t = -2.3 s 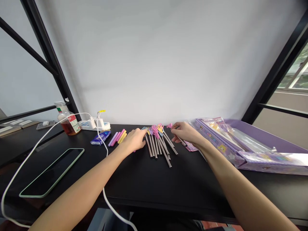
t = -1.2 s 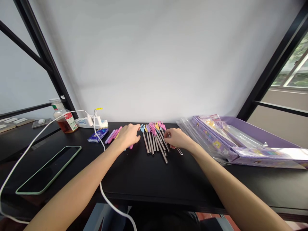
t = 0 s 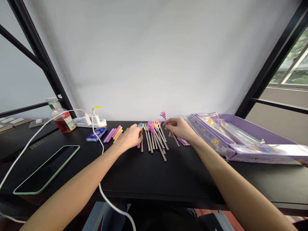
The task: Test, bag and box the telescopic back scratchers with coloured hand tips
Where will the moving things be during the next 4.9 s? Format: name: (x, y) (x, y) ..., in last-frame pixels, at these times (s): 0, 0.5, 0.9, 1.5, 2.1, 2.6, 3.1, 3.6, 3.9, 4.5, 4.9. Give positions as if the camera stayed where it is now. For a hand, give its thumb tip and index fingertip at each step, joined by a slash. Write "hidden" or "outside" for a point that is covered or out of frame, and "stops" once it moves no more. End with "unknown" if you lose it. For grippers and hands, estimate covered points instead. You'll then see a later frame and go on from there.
telescopic back scratcher with pink hand tip: (170, 129) (170, 139) (172, 126) (174, 114) (178, 118) (170, 125) (166, 129) (192, 118) (187, 120) (179, 122) (179, 123)
pink handle grip: (139, 142) (139, 138) (147, 134) (150, 133) (148, 129) (148, 130) (150, 133) (182, 139) (177, 138) stops
left hand: (140, 136)/(139, 138) (140, 135)/(143, 130) (153, 130)/(154, 118) (156, 132)/(157, 132) (155, 129)/(155, 132) (154, 132)/(152, 132) (157, 135)/(153, 135) (157, 133)/(158, 131) (158, 134)/(159, 133) stops
right hand: (168, 128)/(164, 127) (165, 140)/(163, 139) (169, 124)/(166, 121) (175, 111)/(176, 108) (179, 110)/(181, 115) (169, 116)/(170, 133) (162, 120)/(169, 136) (186, 102)/(199, 118) (179, 105)/(194, 119) (173, 110)/(177, 125) (171, 113)/(175, 128)

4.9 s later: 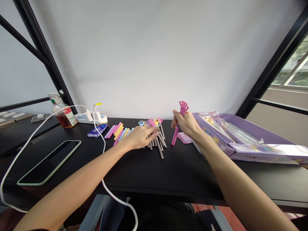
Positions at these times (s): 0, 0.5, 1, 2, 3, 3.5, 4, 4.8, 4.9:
telescopic back scratcher with pink hand tip: (180, 121) (189, 117) (166, 119) (169, 113) (153, 115) (155, 114) (158, 114) (150, 118) (160, 115)
pink handle grip: (175, 136) (176, 134) (151, 124) hidden (88, 120) (85, 115) (90, 115) (112, 128) (121, 123)
left hand: (158, 133)/(159, 131) (158, 130)/(160, 128) (155, 126)/(156, 125) (142, 120)/(143, 119) (147, 116)/(147, 118) (139, 115)/(141, 117) (138, 115)/(136, 115) (151, 120)/(149, 120) (148, 118)/(147, 118)
right hand: (172, 111)/(175, 126) (187, 100)/(186, 117) (170, 109)/(169, 117) (197, 100)/(198, 110) (197, 104)/(197, 111) (200, 104)/(195, 111) (218, 104)/(209, 112) (171, 109)/(165, 113) (184, 104)/(179, 110)

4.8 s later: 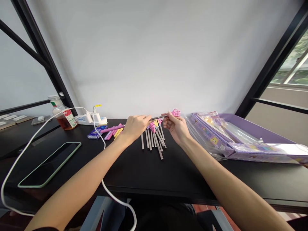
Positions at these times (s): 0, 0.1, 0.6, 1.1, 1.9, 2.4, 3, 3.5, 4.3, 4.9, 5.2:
telescopic back scratcher with pink hand tip: (149, 119) (159, 116) (162, 116) (166, 111) (163, 114) (174, 115) (172, 113) (165, 114) (149, 121) (155, 120) (148, 124)
pink handle grip: (111, 129) (120, 124) (150, 117) (131, 118) (97, 119) (106, 122) (104, 117) (114, 122) (119, 123) (144, 121) (123, 124)
left hand: (150, 121)/(148, 121) (147, 119)/(146, 119) (146, 119)/(146, 119) (132, 115)/(137, 115) (136, 115)/(133, 120) (145, 119)/(138, 121) (139, 117)/(133, 120) (148, 119)/(145, 117) (152, 124)/(150, 116) (144, 122)/(142, 125) (151, 124)/(148, 126)
right hand: (169, 110)/(164, 114) (182, 104)/(177, 111) (169, 111)/(163, 112) (204, 104)/(202, 110) (219, 102)/(209, 109) (190, 101)/(186, 112) (214, 103)/(206, 111) (196, 99)/(189, 108) (162, 119)/(160, 121) (162, 118)/(162, 122) (155, 123)/(155, 126)

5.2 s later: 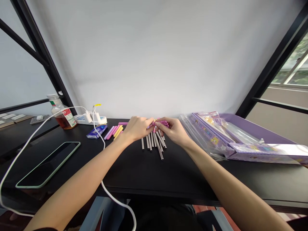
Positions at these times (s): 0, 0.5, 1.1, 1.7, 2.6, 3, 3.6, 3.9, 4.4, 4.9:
telescopic back scratcher with pink hand tip: (149, 123) (168, 113) (175, 115) (158, 114) (163, 113) (163, 121) (167, 115) (168, 115) (165, 121) (159, 115)
pink handle grip: (124, 124) (110, 118) (113, 117) (87, 112) (113, 116) (128, 126) (144, 130) (154, 131) (156, 128) (158, 135)
clear plastic sleeve bag: hidden hidden hidden hidden hidden hidden hidden hidden (199, 133) (175, 135)
left hand: (152, 124)/(148, 126) (137, 116)/(134, 120) (138, 116)/(135, 121) (136, 111)/(131, 118) (143, 118)/(142, 118) (151, 124)/(150, 124) (160, 121)/(161, 122) (168, 123)/(165, 127) (165, 128)/(162, 131) (161, 120)/(164, 123)
right hand: (156, 123)/(156, 126) (210, 101)/(208, 109) (211, 100)/(201, 114) (223, 103)/(212, 114) (206, 99)/(202, 114) (177, 107)/(178, 123) (181, 109)/(184, 116) (194, 126)/(197, 123) (200, 124)/(197, 122) (162, 134)/(158, 137)

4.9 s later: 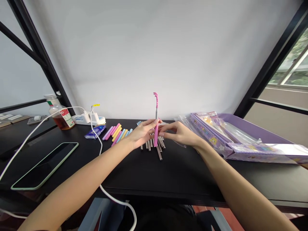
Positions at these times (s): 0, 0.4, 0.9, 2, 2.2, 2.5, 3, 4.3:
telescopic back scratcher with pink hand tip: (157, 116) (157, 120) (157, 118) (152, 112) (161, 106) (164, 126) (167, 133) (167, 121)
pink handle grip: (156, 136) (154, 139) (155, 137) (159, 121) (170, 115) (178, 127) (182, 130) (181, 123)
clear plastic sleeve bag: (173, 135) (167, 128) (169, 124) (163, 139) (152, 135) (148, 130) (142, 126) (145, 119)
left hand: (160, 120)/(162, 123) (161, 123)/(162, 127) (159, 121)/(162, 124) (159, 119)/(158, 118) (155, 121)/(151, 115) (152, 122)/(151, 117) (144, 116)/(146, 113) (150, 117)/(150, 108)
right hand: (160, 134)/(157, 138) (164, 127)/(162, 130) (164, 124)/(164, 122) (161, 122)/(161, 129) (172, 113)/(170, 122) (175, 127)/(178, 132) (176, 133)/(179, 134) (175, 123)/(178, 125)

